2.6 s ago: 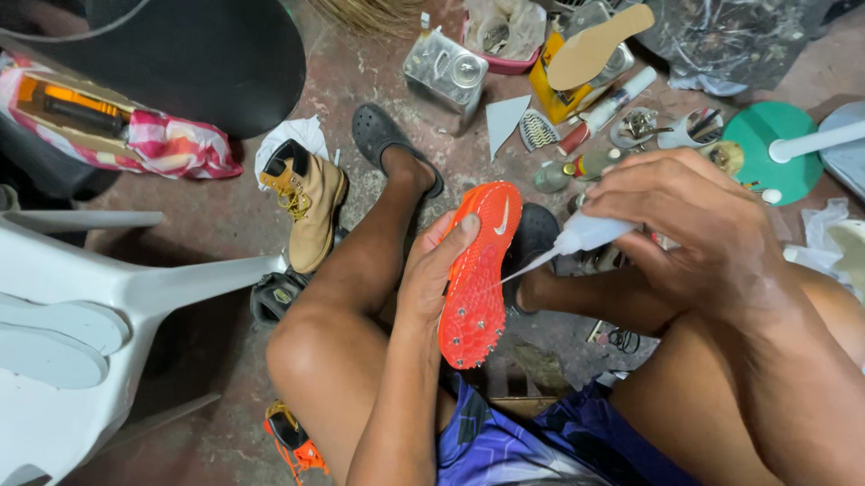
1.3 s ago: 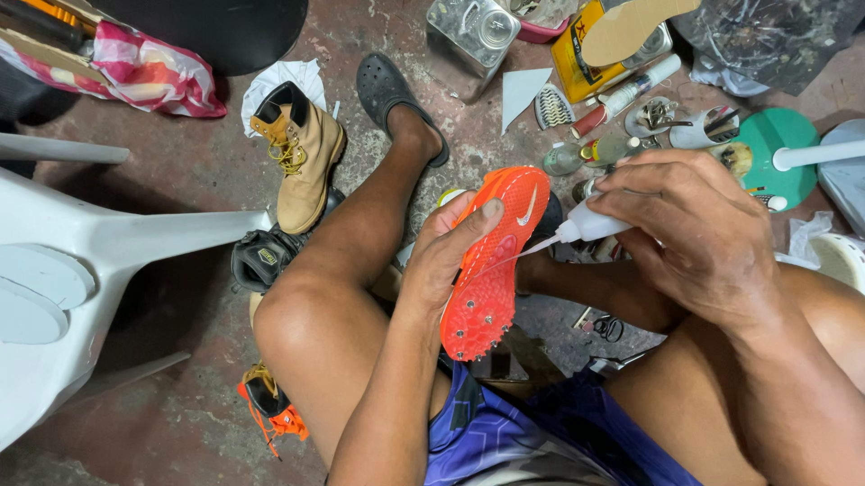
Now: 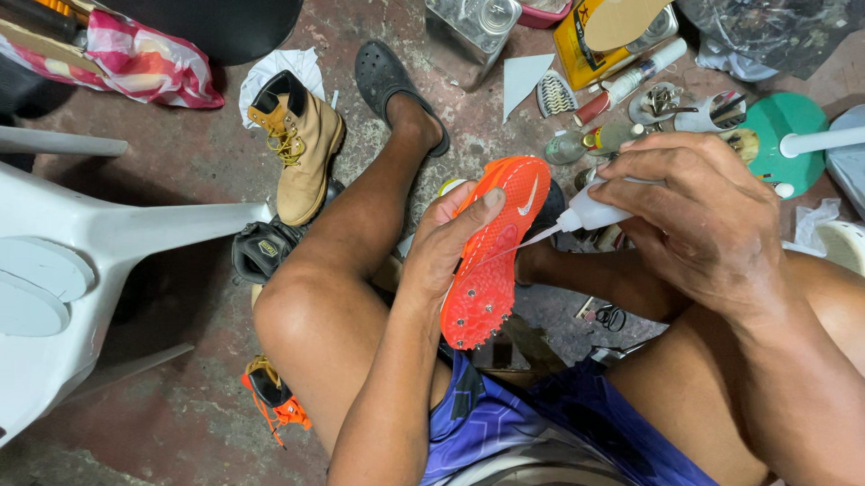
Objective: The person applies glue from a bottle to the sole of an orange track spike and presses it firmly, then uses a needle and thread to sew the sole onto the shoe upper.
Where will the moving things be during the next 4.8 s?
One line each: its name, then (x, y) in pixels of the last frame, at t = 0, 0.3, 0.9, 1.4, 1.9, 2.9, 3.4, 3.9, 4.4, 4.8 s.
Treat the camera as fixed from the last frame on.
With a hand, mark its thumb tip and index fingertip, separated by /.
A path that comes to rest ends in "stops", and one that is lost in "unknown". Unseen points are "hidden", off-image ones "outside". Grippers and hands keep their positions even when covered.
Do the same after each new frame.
orange track spike shoe: (493, 251) (494, 253) (491, 254) (489, 257) (490, 257) (480, 240) (464, 205) (482, 201) (484, 204) (486, 207)
white glue bottle with thin nozzle: (597, 207) (597, 206) (609, 199) (621, 190) (624, 184) (646, 161) (540, 213) (585, 196) (586, 212) (585, 215)
left hand: (493, 194)/(510, 189) (495, 196)/(512, 192) (491, 199)/(509, 192) (477, 193)/(514, 196) (478, 191)/(517, 191) (449, 184)/(490, 172) (415, 178)/(438, 138) (468, 244)/(459, 150) (472, 255)/(465, 156) (471, 250)/(461, 168)
right hand: (618, 212)/(600, 188) (618, 210)/(599, 185) (627, 200)/(613, 178) (636, 195)/(632, 167) (636, 188)/(632, 164) (612, 182)/(636, 143) (512, 258)/(516, 188) (539, 253)/(555, 169) (534, 274)/(547, 190) (533, 275)/(547, 198)

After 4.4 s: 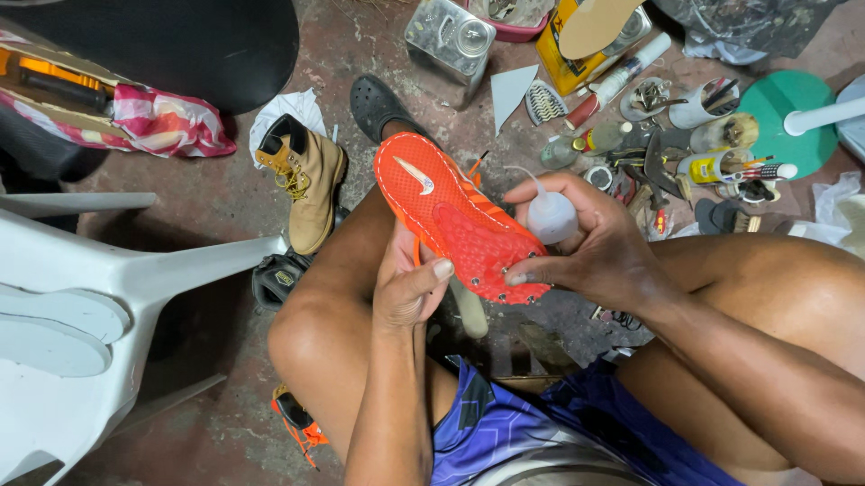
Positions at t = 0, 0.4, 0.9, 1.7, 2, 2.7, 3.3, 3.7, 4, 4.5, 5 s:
left hand: (448, 269)/(436, 177) (452, 264)/(437, 187) (445, 265)/(442, 189) (437, 247)/(440, 188) (429, 237)/(433, 192) (431, 223)/(427, 181) (460, 265)/(442, 189) (453, 256)/(427, 186) (452, 259)/(431, 189) (450, 254)/(432, 188) (441, 234)/(429, 189)
right hand: (511, 279)/(514, 199) (511, 280)/(515, 207) (519, 269)/(522, 198) (518, 267)/(519, 200) (510, 275)/(511, 207) (506, 264)/(509, 202) (516, 263)/(516, 197) (514, 263)/(522, 193) (509, 266)/(517, 194) (509, 262)/(514, 196) (508, 269)/(513, 200)

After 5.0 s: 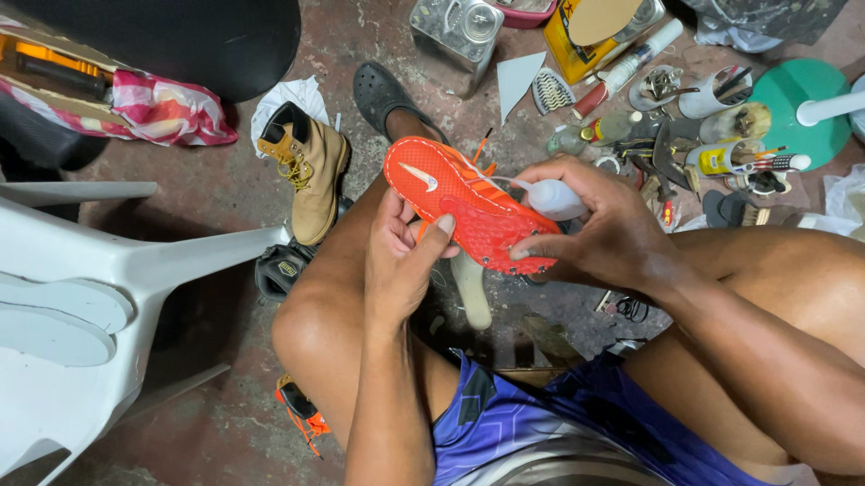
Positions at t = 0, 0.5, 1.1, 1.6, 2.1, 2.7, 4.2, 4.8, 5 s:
orange track spike shoe: (468, 207) (467, 213) (446, 221) (446, 224) (442, 223) (443, 224) (425, 222) (408, 226) (402, 234)
white glue bottle with thin nozzle: (557, 200) (556, 194) (572, 207) (572, 222) (571, 230) (570, 233) (584, 254) (588, 267) (590, 270)
left hand: (447, 219)/(433, 172) (437, 219)/(435, 183) (398, 227)/(410, 187) (393, 225)/(409, 189) (391, 222)/(407, 192) (394, 222)/(408, 190) (374, 225)/(386, 183) (352, 237)/(376, 180) (341, 243)/(377, 183)
right hand: (517, 255)/(521, 183) (523, 255)/(517, 187) (551, 231)/(564, 188) (549, 238)/(569, 203) (556, 247)/(565, 200) (559, 249)/(566, 202) (574, 270)/(586, 224) (599, 276)/(593, 234) (605, 283)/(596, 240)

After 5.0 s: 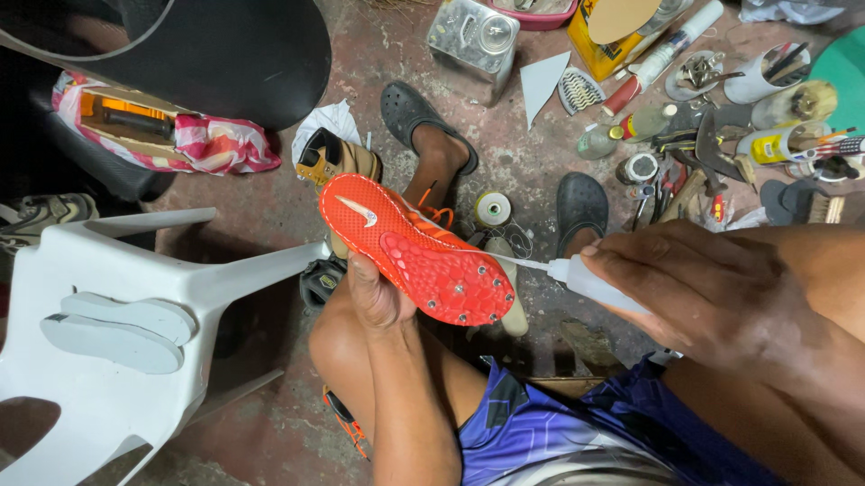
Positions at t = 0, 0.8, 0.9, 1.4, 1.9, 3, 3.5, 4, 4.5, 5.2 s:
orange track spike shoe: (414, 251) (408, 267) (418, 265) (442, 265) (440, 265) (457, 266) (454, 265) (452, 257) stops
white glue bottle with thin nozzle: (596, 282) (615, 245) (582, 240) (508, 249) (495, 250) (505, 235) (520, 217) (511, 223) (506, 228) (506, 236)
left hand: (355, 264)/(389, 204) (348, 279)/(371, 224) (359, 273)/(383, 223) (371, 257)/(429, 206) (374, 239)/(434, 208) (411, 245)/(454, 210) (392, 244)/(451, 209) (416, 233)/(438, 200) (425, 239)/(442, 208) (402, 236)/(428, 204)
right hand: (616, 294)/(599, 252) (587, 281)/(584, 234) (556, 271)/(550, 228) (470, 277)/(480, 254) (463, 274)/(471, 260) (467, 255)/(484, 248) (479, 233)/(493, 226) (474, 238)/(486, 226) (475, 242)/(486, 228) (472, 255)/(477, 235)

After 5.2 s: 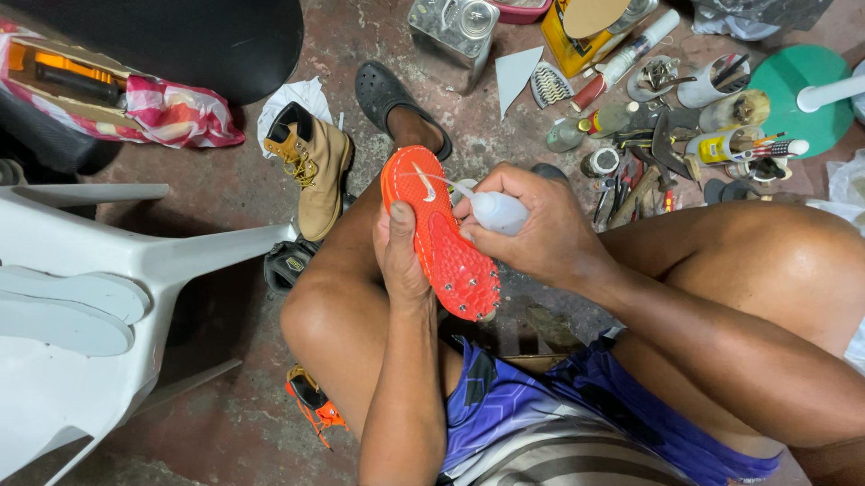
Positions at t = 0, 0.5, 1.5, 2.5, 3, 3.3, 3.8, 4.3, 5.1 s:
orange track spike shoe: (438, 234) (440, 235) (433, 236) (451, 234) (463, 240) (466, 252) (470, 259) (454, 255) (436, 252)
white glue bottle with thin nozzle: (499, 212) (499, 215) (498, 222) (503, 199) (507, 199) (496, 215) (496, 219) (519, 191) (549, 199)
left hand: (394, 207)/(419, 179) (400, 211)/(421, 183) (374, 208)/(419, 190) (428, 208)/(442, 177) (424, 190)/(458, 182) (437, 188)/(466, 179) (445, 193)/(472, 187) (414, 186)/(455, 181) (385, 184)/(433, 175)
right hand: (465, 230)/(470, 210) (465, 232)/(472, 213) (468, 247)/(473, 225) (472, 217)/(488, 204) (477, 206)/(490, 191) (475, 217)/(488, 198) (479, 218)/(494, 203) (492, 215)/(511, 175) (544, 215)/(545, 179)

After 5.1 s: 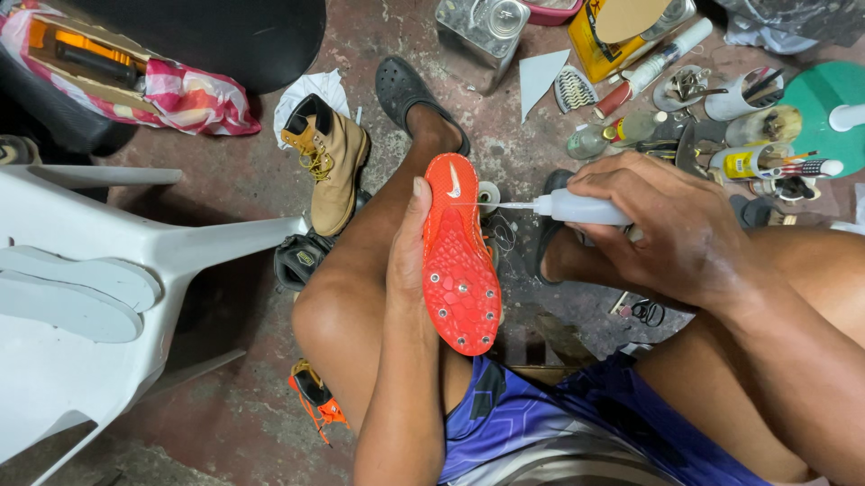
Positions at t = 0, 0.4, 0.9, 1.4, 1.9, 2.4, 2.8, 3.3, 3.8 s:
orange track spike shoe: (459, 254) (461, 254) (464, 253) (464, 254) (466, 254) (466, 252) (451, 249) (467, 222) (490, 208)
white glue bottle with thin nozzle: (584, 207) (580, 210) (583, 210) (584, 209) (584, 208) (605, 181) outside (549, 159) (548, 147)
left hand: (413, 183)/(461, 175) (412, 182)/(459, 170) (416, 185)/(462, 171) (419, 185)/(466, 180) (418, 184)/(465, 178) (412, 187)/(467, 181) (386, 187)/(453, 178) (416, 184)/(460, 175) (477, 178)/(478, 168)
right hand: (577, 223)/(582, 187) (577, 228)/(577, 193) (580, 227)/(578, 194) (585, 230)/(581, 193) (588, 226)/(583, 193) (590, 200)/(598, 164) outside (542, 163)/(546, 157) (543, 154)/(551, 140)

